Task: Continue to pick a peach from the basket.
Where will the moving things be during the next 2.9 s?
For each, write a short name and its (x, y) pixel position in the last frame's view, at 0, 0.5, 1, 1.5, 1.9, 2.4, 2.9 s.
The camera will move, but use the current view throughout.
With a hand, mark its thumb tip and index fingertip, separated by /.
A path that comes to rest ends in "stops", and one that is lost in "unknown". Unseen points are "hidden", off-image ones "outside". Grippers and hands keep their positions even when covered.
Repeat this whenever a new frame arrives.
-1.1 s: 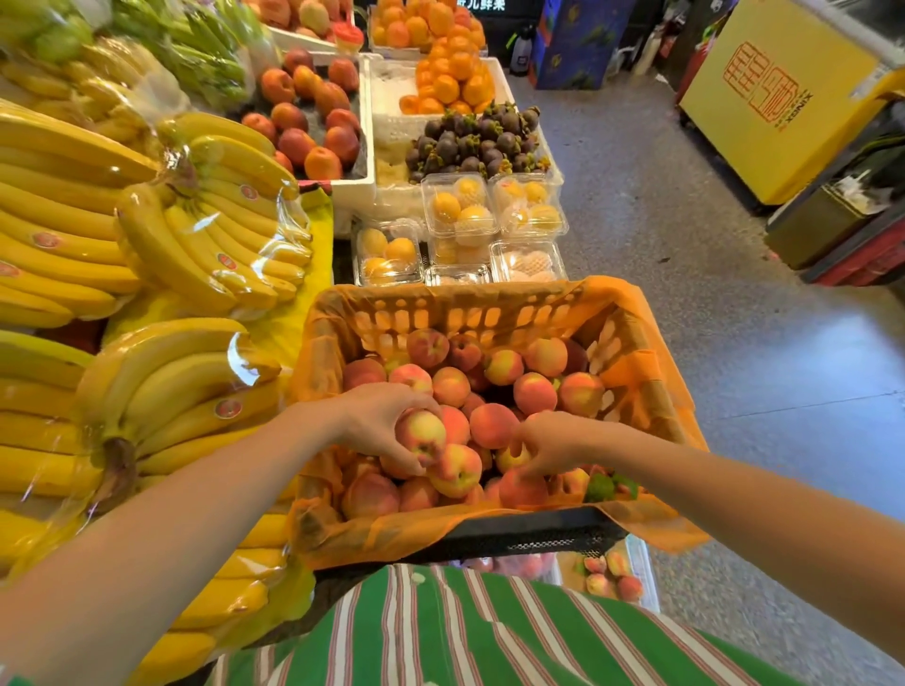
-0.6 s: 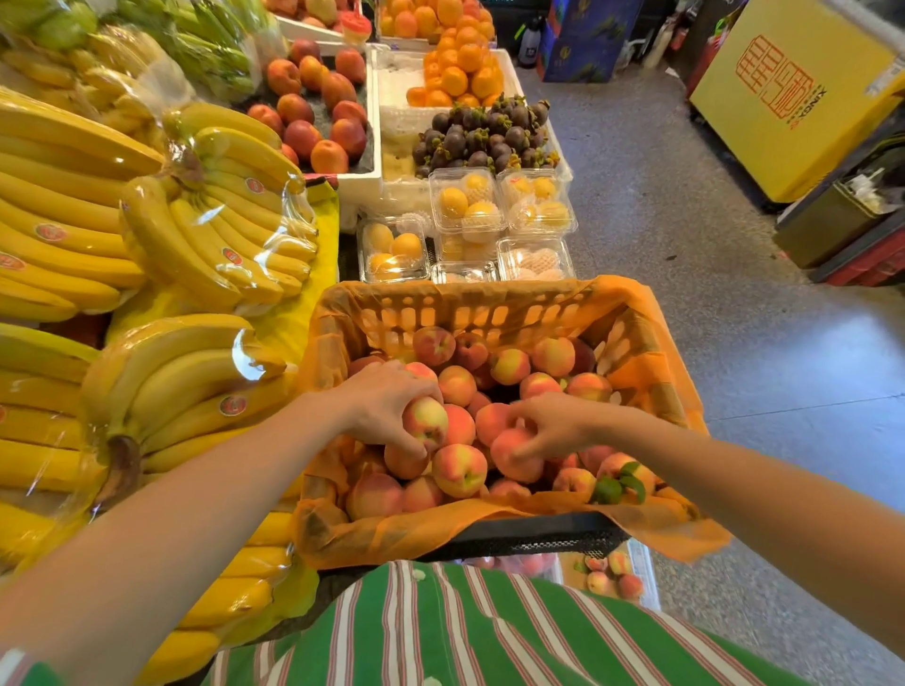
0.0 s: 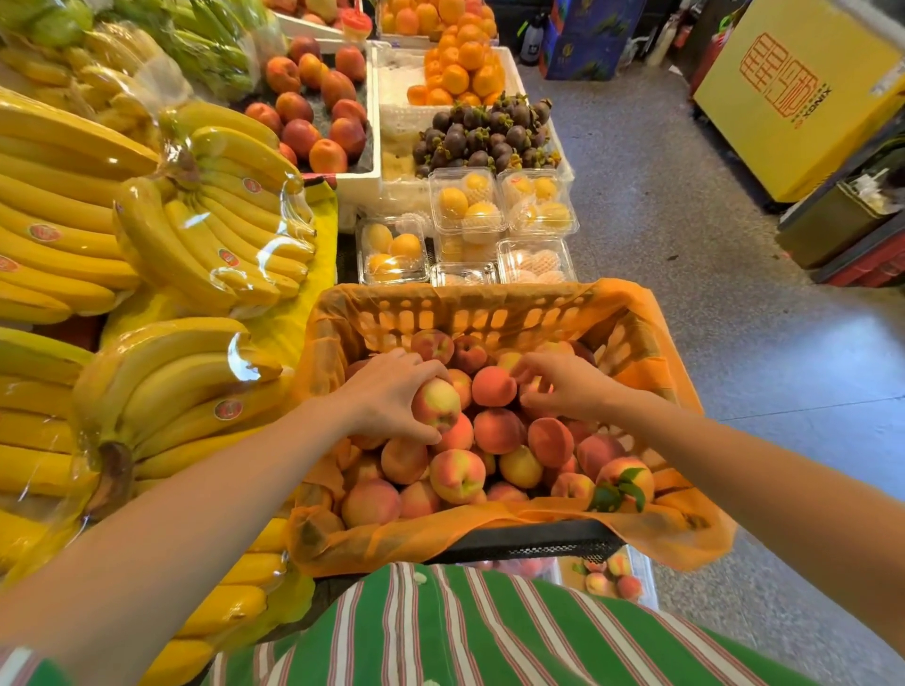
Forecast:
yellow-pink peach: (436, 403) (474, 417) (483, 407) (458, 350) (399, 340) (383, 342) (383, 342)
reddish peach: (550, 440) (547, 438) (503, 482) stops
red and yellow peach: hidden hidden hidden (414, 390) (370, 421) (370, 421) hidden
left hand: (444, 439)/(449, 381) (477, 449)/(483, 400) (492, 443)/(493, 386) (415, 395)/(414, 362) (351, 359)/(357, 316) (361, 360)/(364, 327) (410, 423)/(427, 372)
right hand: (520, 398)/(510, 374) (539, 458)/(541, 417) (495, 404)/(499, 407) (448, 363)/(467, 335) (394, 354)/(418, 322) (413, 367)/(410, 334) (487, 462)/(481, 420)

